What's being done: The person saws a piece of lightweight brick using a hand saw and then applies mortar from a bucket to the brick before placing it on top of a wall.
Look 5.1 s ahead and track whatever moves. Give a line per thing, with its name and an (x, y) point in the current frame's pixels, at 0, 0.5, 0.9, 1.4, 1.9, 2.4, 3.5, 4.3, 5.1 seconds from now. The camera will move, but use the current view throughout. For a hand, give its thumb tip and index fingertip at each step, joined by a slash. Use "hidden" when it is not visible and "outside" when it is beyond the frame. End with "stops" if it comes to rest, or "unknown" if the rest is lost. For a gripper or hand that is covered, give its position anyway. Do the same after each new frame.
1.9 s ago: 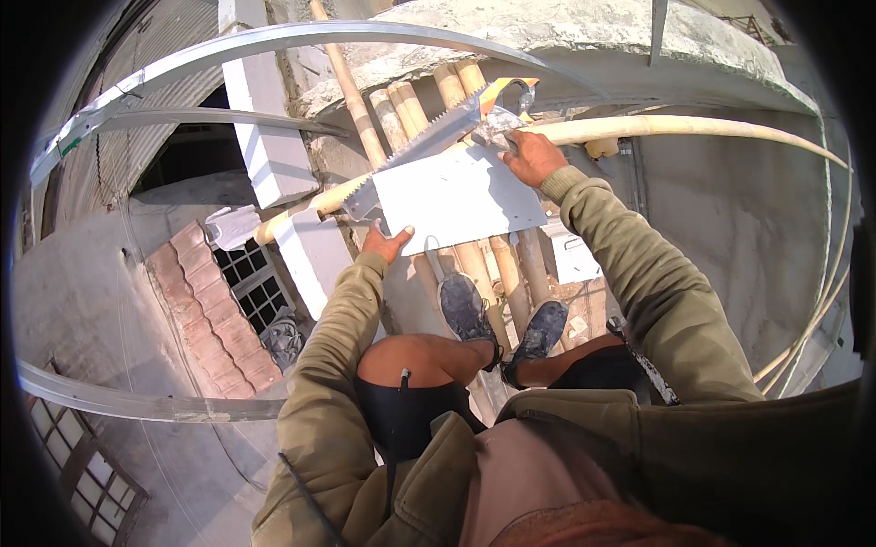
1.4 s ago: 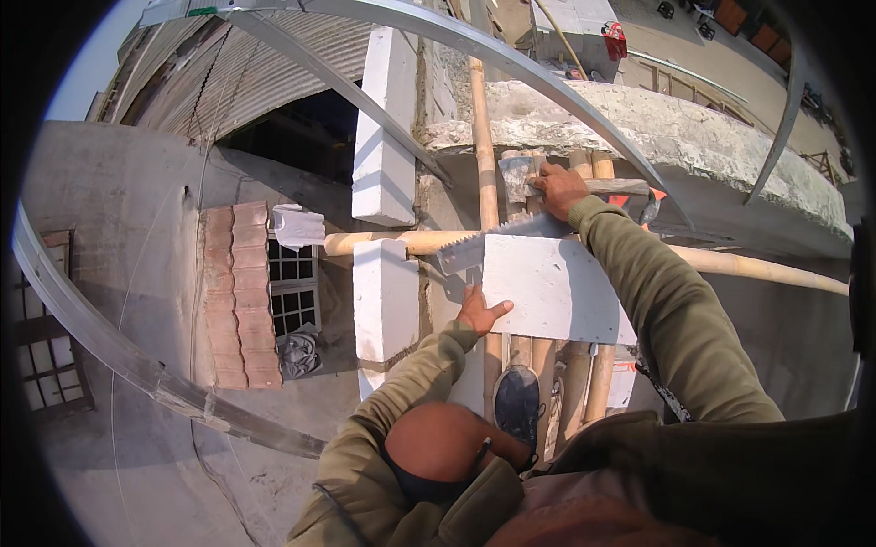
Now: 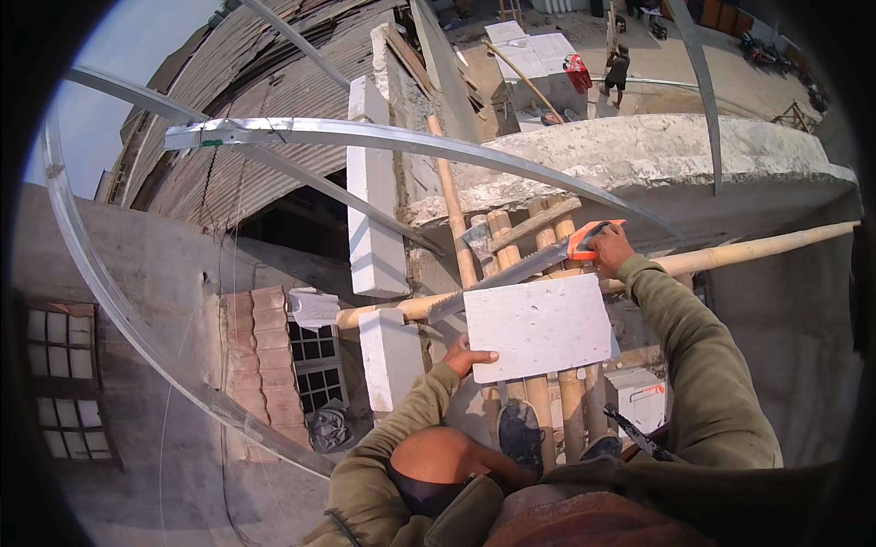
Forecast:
white lightweight brick: (538, 328) (520, 329) (495, 291) (492, 305) (487, 306) (492, 304) (498, 303) (489, 308) (496, 303)
hand saw with orange handle: (527, 268) (544, 234) (556, 257) (527, 311) (515, 313) (531, 319) (520, 305) (520, 315) (507, 310)
left hand: (494, 353)/(490, 334) (472, 340)/(466, 317) (443, 292)/(441, 282) (453, 299)/(432, 283) (448, 298)/(422, 280) (451, 296)/(423, 277) (486, 303)/(426, 268) (479, 307)/(417, 274) (470, 303)/(421, 270)
right hand: (592, 262)/(594, 251) (624, 253)/(633, 244) (632, 334)/(641, 337) (582, 378)/(593, 374) (569, 386)/(581, 362) (573, 374)/(583, 359) (562, 373)/(566, 340) (567, 374)/(568, 364) (570, 372)/(575, 360)

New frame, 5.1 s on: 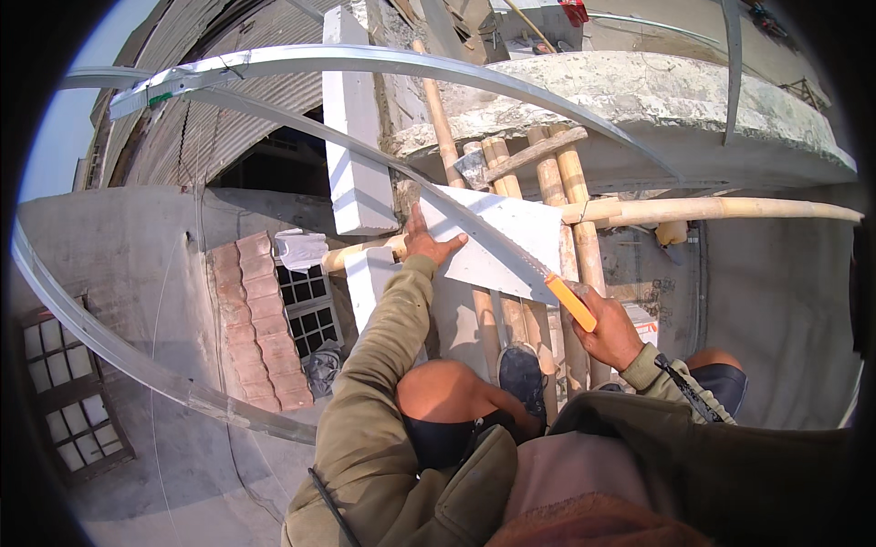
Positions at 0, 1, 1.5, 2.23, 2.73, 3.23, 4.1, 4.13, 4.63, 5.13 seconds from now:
hand saw with orange handle: (504, 246) (519, 236) (505, 222) (507, 241) (503, 237) (485, 213) (494, 221) (490, 212) (495, 223) (512, 253)
left hand: (464, 241)/(410, 208) (454, 215)/(416, 205) (477, 241)/(411, 198) (482, 250)/(421, 194) (483, 251)/(423, 195) (483, 250)/(422, 196) (487, 249)/(429, 196) (487, 248)/(429, 195) (484, 248)/(427, 198) (481, 252)/(422, 203)
right hand: (577, 321)/(583, 308) (578, 321)/(579, 276) (568, 309)/(570, 297) (569, 326)/(569, 303) (564, 324)/(566, 299) (547, 312)/(550, 284) (551, 301)/(552, 278) (546, 295)/(548, 271) (555, 308)/(552, 277) (566, 329)/(566, 302)

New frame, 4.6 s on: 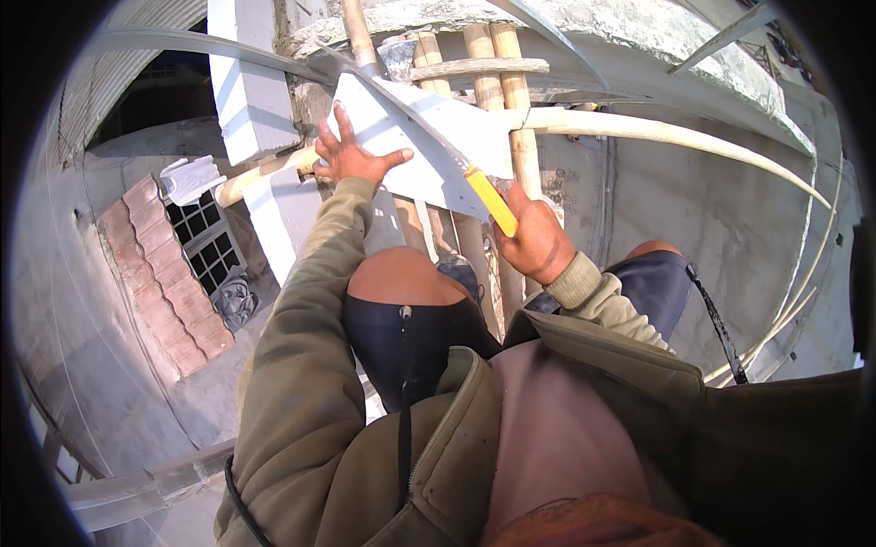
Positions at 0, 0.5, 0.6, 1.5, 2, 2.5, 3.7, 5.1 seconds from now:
white lightweight brick: (423, 144) (404, 149) (415, 142) (413, 144) (419, 142) (394, 143) (375, 138) (370, 146)
hand saw with orange handle: (431, 133) (453, 168) (475, 170) (485, 176) (476, 159) (451, 160) (528, 223) (476, 176)
left hand: (408, 156)/(336, 104) (404, 161)/(330, 111) (404, 163)/(331, 112) (407, 156)/(331, 109) (407, 153)/(328, 108) (351, 112)/(327, 119) (324, 115)/(288, 90) (316, 129)/(287, 104)
right hand: (506, 229)/(502, 194) (521, 253)/(518, 223) (531, 260)/(527, 225) (556, 263)/(555, 237) (559, 256)/(559, 236) (536, 250)/(537, 234) (604, 328)/(600, 303) (557, 289)/(556, 262)

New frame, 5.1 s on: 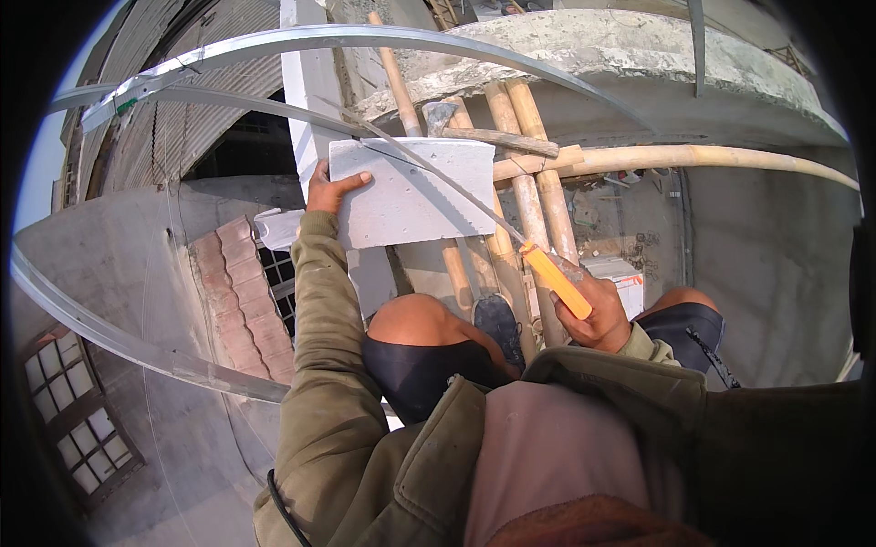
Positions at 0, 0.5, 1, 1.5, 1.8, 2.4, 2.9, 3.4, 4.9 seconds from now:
white lightweight brick: (412, 191) (416, 190) (418, 189) (423, 191) (423, 180) (409, 186) (412, 186) (429, 182) (414, 187)
hand saw with orange handle: (472, 200) (464, 212) (468, 206) (454, 195) (452, 187) (478, 219) (514, 245) (532, 259) (480, 209)
left hand: (366, 176)/(348, 158) (367, 174)/(348, 159) (378, 174)/(355, 150) (388, 179)/(352, 147) (396, 161)/(347, 128) (382, 159)/(345, 135) (392, 160)/(349, 130) (416, 150)/(370, 114) (389, 155)/(352, 131)
right hand: (560, 301)/(554, 272) (557, 307)/(547, 274) (563, 314)/(562, 292) (526, 290)/(532, 267) (528, 291)/(532, 266) (538, 320)/(542, 297) (567, 344)/(558, 316) (572, 339)/(574, 317) (530, 293)/(533, 271)

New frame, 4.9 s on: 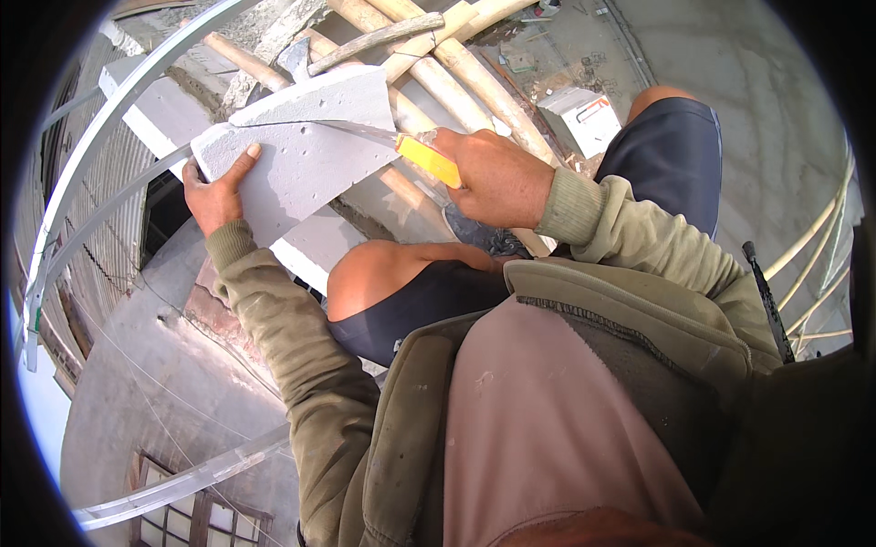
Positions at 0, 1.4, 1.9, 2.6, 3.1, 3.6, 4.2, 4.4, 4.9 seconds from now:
white lightweight brick: (301, 148) (299, 160) (303, 147) (291, 164) (291, 164) (300, 150) (299, 174) (300, 177) (305, 207)
hand saw with orange handle: (370, 133) (394, 135) (428, 131) (457, 151) (444, 145) (420, 122) (401, 117) (416, 108) (450, 84)
left hand: (254, 141)/(210, 145) (258, 155)/(211, 162) (249, 150)/(208, 156) (237, 172)/(204, 178) (243, 170)/(205, 176) (247, 157)/(208, 164) (260, 159)/(211, 167) (263, 169)/(211, 174) (291, 221)/(234, 225)
right hand: (478, 190)/(469, 164) (492, 169)/(482, 155) (537, 198)/(522, 176) (558, 224)/(532, 185) (543, 193)/(530, 178) (528, 170)/(511, 155) (498, 137)/(490, 131) (515, 124)/(510, 111) (588, 82)/(584, 75)

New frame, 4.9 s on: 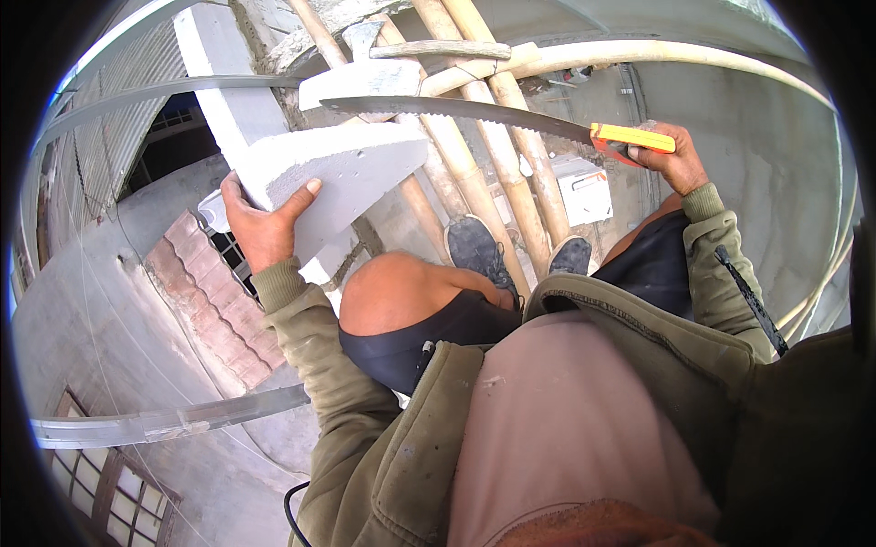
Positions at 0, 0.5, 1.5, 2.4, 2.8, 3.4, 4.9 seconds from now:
white lightweight brick: (333, 175) (365, 178) (400, 161) (401, 167) (404, 178) (403, 170) (394, 148)
hand saw with orange handle: (500, 115) (453, 55) (421, 40) (442, 76) (466, 94) (454, 91) (454, 91)
hatchet with wooden handle: (422, 48) (422, 48) (422, 48) (422, 48) (422, 48) (404, 44) (478, 78)
left hand: (316, 182)/(252, 165) (307, 216)/(292, 203) (350, 179)/(323, 183) (431, 193)/(398, 132) (431, 206)/(401, 146) (436, 197)/(410, 132) (445, 151)/(433, 103)
right hand: (625, 149)/(623, 142) (518, 106)/(526, 101) (511, 107)/(516, 95) (518, 176)/(514, 139) (520, 211)/(518, 178) (466, 48)/(461, 34) (510, 124)/(525, 113)

